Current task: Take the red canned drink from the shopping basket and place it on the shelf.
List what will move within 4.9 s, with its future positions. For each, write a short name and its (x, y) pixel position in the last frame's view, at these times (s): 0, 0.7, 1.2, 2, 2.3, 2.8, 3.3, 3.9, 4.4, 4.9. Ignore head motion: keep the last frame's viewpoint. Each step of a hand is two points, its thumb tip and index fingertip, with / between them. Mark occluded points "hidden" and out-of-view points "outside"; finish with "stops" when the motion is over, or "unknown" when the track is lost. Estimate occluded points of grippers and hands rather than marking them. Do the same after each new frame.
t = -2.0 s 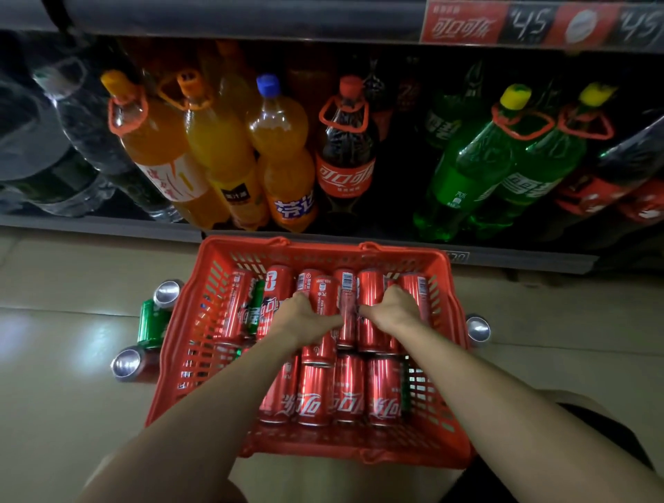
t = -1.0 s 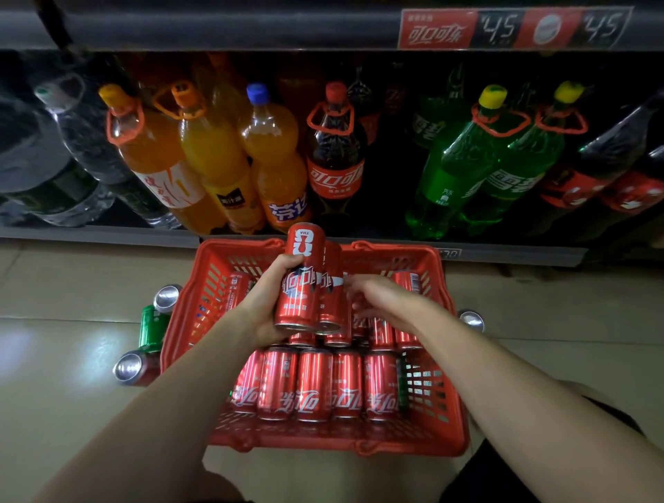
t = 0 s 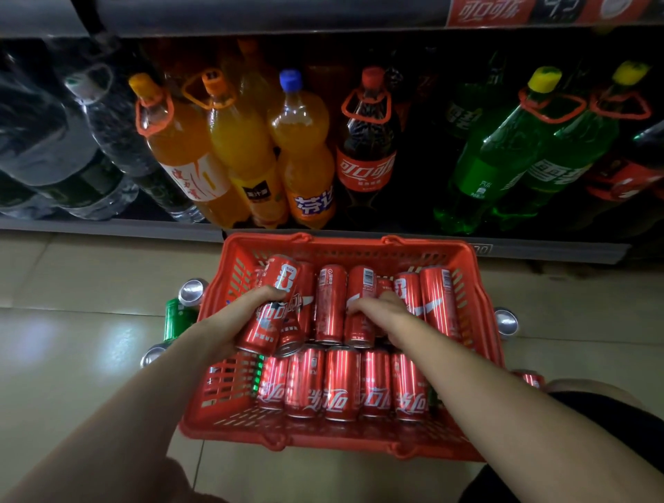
red cola can: (270, 305) (278, 296) (281, 296) (324, 255) hidden hidden hidden hidden hidden hidden
red cola can: (297, 310) (300, 314) (303, 310) (353, 267) hidden hidden hidden hidden hidden hidden
red cola can: (361, 306) (324, 302) (327, 302) (400, 257) hidden hidden hidden hidden hidden hidden
red cola can: (331, 304) hidden hidden (373, 280) hidden hidden hidden hidden hidden hidden
left hand: (291, 299)/(286, 297) (296, 286)/(296, 290) (296, 284)/(298, 294) (359, 239)/(356, 243) unknown
right hand: (347, 310)/(359, 305) (302, 292)/(314, 285) (303, 293)/(310, 292) (383, 241)/(359, 258) unknown

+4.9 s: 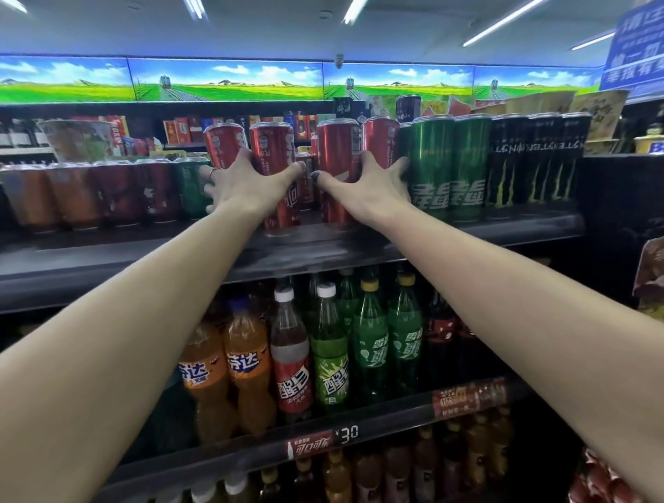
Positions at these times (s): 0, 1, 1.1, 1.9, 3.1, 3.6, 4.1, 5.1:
red cola can: (275, 176) (282, 163) stops
red cola can: (226, 158) (239, 169) stops
red cola can: (339, 171) (349, 174) (349, 174) (348, 171) (346, 162) (341, 166) (340, 165) (351, 164)
red cola can: (381, 151) (398, 152) (399, 155) (406, 171) (396, 161) (383, 165) (377, 164) (378, 167)
left hand: (302, 159)/(249, 154) (323, 150)/(277, 94) (342, 155)/(317, 106) (343, 199)/(310, 151) (332, 196)/(317, 169) (341, 212)/(336, 205) (337, 208)/(337, 207) (307, 159)/(318, 147)
right hand: (318, 171)/(360, 158) (325, 185)/(359, 159) (326, 188)/(361, 157) (350, 224)/(363, 153) (366, 202)/(372, 211) (364, 203)/(359, 202) (360, 209)/(358, 203) (347, 165)/(334, 156)

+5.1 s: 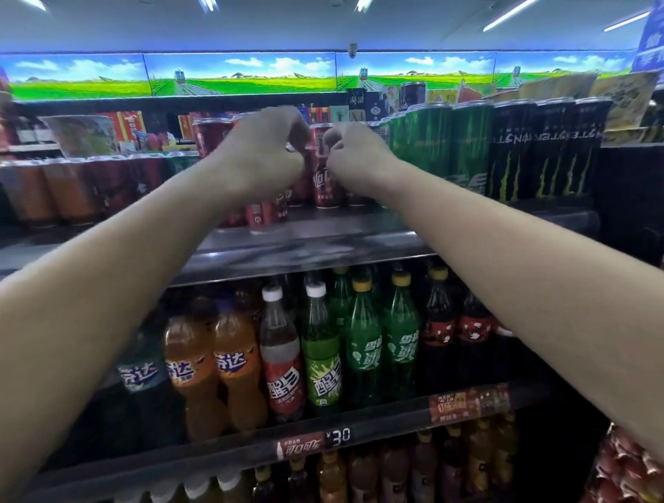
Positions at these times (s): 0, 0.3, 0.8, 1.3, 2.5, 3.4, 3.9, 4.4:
red cola can: (266, 187) (259, 172) (302, 166) (364, 155) (364, 158) (372, 150) hidden hidden
red cola can: (216, 150) (219, 171) (260, 169) (324, 164) (329, 164) (335, 166) hidden hidden
left hand: (290, 153)/(303, 140) (227, 173)/(188, 152) (290, 203)/(281, 201) (336, 194)/(322, 185) (334, 188)/(318, 185) (317, 187)/(301, 167) outside outside
right hand: (336, 158)/(323, 149) (249, 188)/(267, 180) (295, 186)/(313, 186) (362, 195)/(364, 181) (351, 195)/(353, 194) (348, 200)/(345, 183) outside outside

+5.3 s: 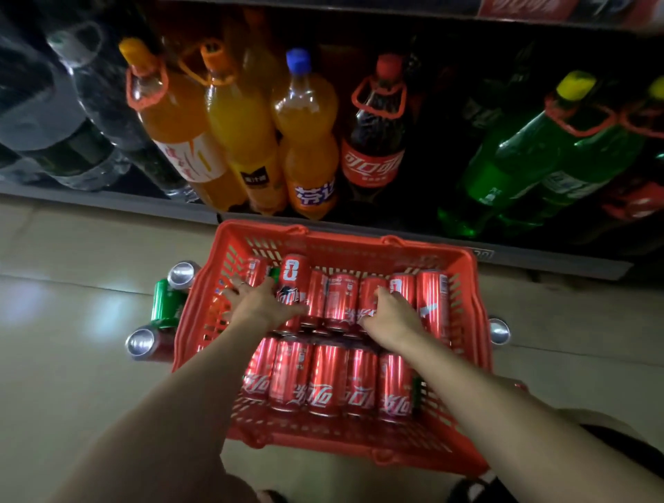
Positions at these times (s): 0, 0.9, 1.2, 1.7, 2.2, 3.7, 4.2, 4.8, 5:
red cola can: (292, 290) (291, 296) (294, 294) (298, 293) (337, 299) (354, 304) stops
red cola can: (250, 282) (252, 289) (248, 288) (256, 287) (296, 288) (328, 287) stops
red cola can: (433, 306) (431, 311) (431, 315) (434, 315) (434, 322) (428, 341) (420, 354) (388, 332) (384, 327)
red cola can: (402, 296) (402, 313) (402, 315) (405, 316) (407, 317) (402, 315) (409, 312) (410, 298) (410, 297)
left hand: (309, 306)/(276, 280) (307, 313)/(273, 285) (308, 310)/(277, 280) (310, 314)/(282, 285) (347, 328)/(320, 281) (372, 322)/(345, 282) stops
right hand: (366, 319)/(377, 304) (398, 307)/(442, 274) (402, 303)/(438, 281) (405, 305)/(456, 278) (406, 310)/(441, 283) (404, 321)/(421, 284) (395, 334)/(413, 317) (373, 299)/(408, 295) (374, 296)/(403, 296)

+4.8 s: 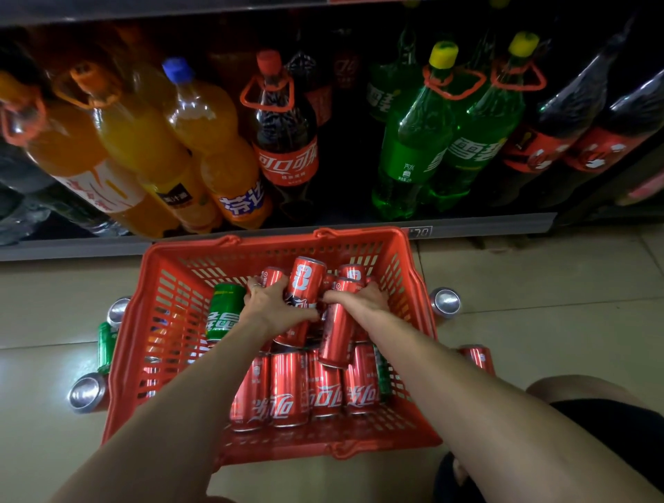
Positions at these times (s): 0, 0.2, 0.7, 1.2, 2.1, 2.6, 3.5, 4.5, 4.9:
red cola can: (300, 300) (300, 300) (290, 296) (284, 258) hidden hidden hidden hidden hidden
red cola can: (270, 288) (272, 288) (260, 293) (253, 276) hidden hidden hidden hidden hidden
red cola can: (339, 324) (335, 320) (327, 317) (343, 281) hidden hidden hidden hidden hidden
red cola can: (352, 285) (354, 285) (349, 292) (348, 228) hidden hidden hidden hidden hidden
left hand: (321, 313)/(292, 283) (321, 313)/(294, 283) (313, 303)/(285, 285) (316, 264)/(294, 250) unknown
right hand: (316, 294)/(358, 284) (318, 291)/(353, 286) (313, 294)/(344, 289) (332, 247)/(329, 255) unknown

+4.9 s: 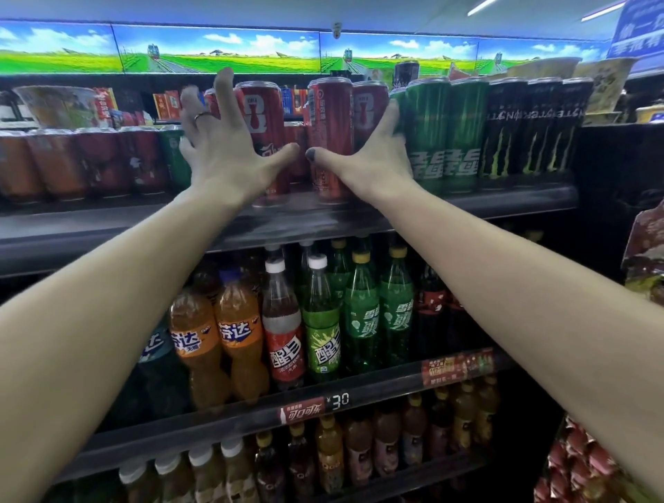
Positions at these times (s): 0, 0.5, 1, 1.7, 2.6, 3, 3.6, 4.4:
red cola can: (262, 141) (261, 136) (261, 136) (261, 136) (263, 139) (280, 140) (361, 136) (386, 136)
red cola can: (219, 130) (219, 130) (219, 130) (219, 130) (228, 141) (239, 141) (292, 142) (346, 139)
left hand: (295, 147)/(234, 85) (340, 175)/(311, 151) (338, 168)/(324, 150) (340, 166)/(304, 128) (244, 169)/(229, 160) (262, 166)/(258, 162) (314, 164)/(304, 147) (357, 160)/(333, 152)
right hand: (310, 147)/(395, 99) (375, 170)/(369, 150) (372, 165)/(375, 163) (378, 170)/(372, 184) (251, 160)/(289, 141) (259, 155)/(288, 161) (346, 149)/(384, 130) (383, 151)/(410, 127)

